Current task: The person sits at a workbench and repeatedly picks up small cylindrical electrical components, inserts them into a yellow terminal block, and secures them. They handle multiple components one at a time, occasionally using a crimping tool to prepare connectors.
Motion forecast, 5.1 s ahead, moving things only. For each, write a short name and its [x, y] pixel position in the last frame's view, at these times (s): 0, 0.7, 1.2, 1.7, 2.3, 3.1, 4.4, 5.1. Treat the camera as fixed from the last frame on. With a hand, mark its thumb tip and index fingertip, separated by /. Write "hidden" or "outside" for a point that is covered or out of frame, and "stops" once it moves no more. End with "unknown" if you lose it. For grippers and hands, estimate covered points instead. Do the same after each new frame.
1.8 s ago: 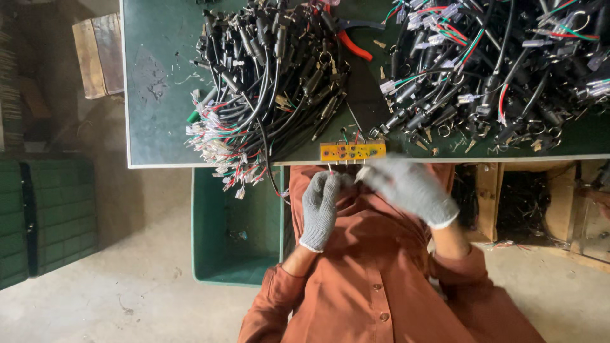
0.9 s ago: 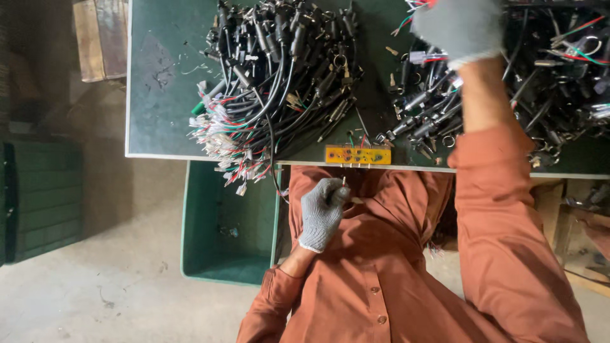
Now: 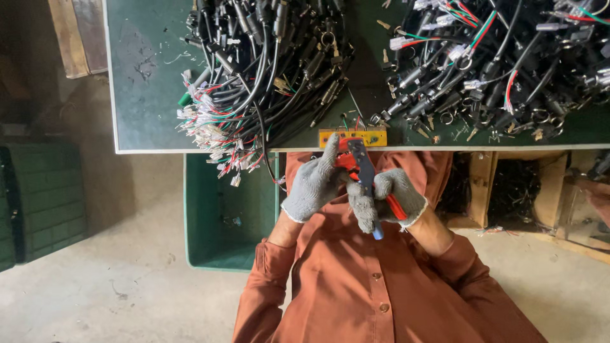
red and blue wire stripper: [362, 170] [363, 171] [364, 165] [362, 165] [420, 81] [374, 169] [384, 174] [378, 189]
left hand: [344, 179]/[333, 137] [343, 187]/[356, 150] [344, 182]/[349, 143] [348, 182]/[356, 143] [341, 155]/[323, 124] [349, 179]/[339, 131] [360, 172]/[365, 155] [361, 191]/[360, 177]
right hand: [387, 182]/[360, 171] [391, 181]/[372, 174] [393, 177]/[380, 174] [376, 183]/[370, 185] [400, 109]/[395, 102] [384, 197]/[369, 188] [409, 167]/[367, 156] [416, 170]/[379, 156]

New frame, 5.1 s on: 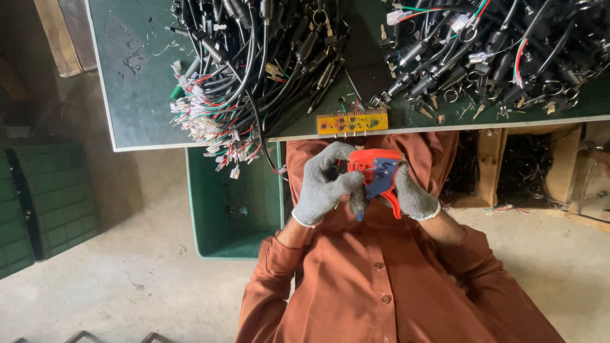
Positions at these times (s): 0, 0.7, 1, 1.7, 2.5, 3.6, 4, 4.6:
red and blue wire stripper: [379, 174] [375, 180] [374, 182] [381, 171] [394, 160] [382, 177] [377, 178] [387, 172]
short thin wire piece: [341, 186] [338, 195] [336, 196] [333, 194] hidden hidden hidden [353, 162]
left hand: [361, 178]/[360, 163] [357, 176]/[359, 164] [359, 178]/[361, 170] [357, 179]/[360, 165] [346, 166]/[346, 144] [362, 170]/[362, 154] [357, 165]/[361, 156] [353, 169]/[355, 161]
right hand: [419, 152]/[380, 139] [421, 161]/[384, 147] [423, 160]/[387, 145] [414, 151]/[381, 139] [417, 161]/[383, 137] [379, 199]/[376, 175] [375, 201]/[372, 184] [392, 196]/[370, 179]

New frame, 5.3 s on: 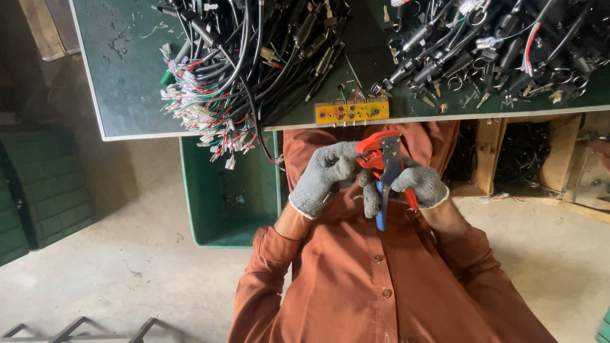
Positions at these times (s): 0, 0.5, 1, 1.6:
red and blue wire stripper: [388, 164] [396, 153] [406, 144] [382, 165]
left hand: [349, 166]/[366, 151] [330, 142]/[336, 134] [320, 146]/[332, 112] [315, 162]/[348, 118]
right hand: [394, 168]/[363, 144] [399, 148]/[381, 136] [366, 169]/[378, 148] [356, 184]/[362, 161]

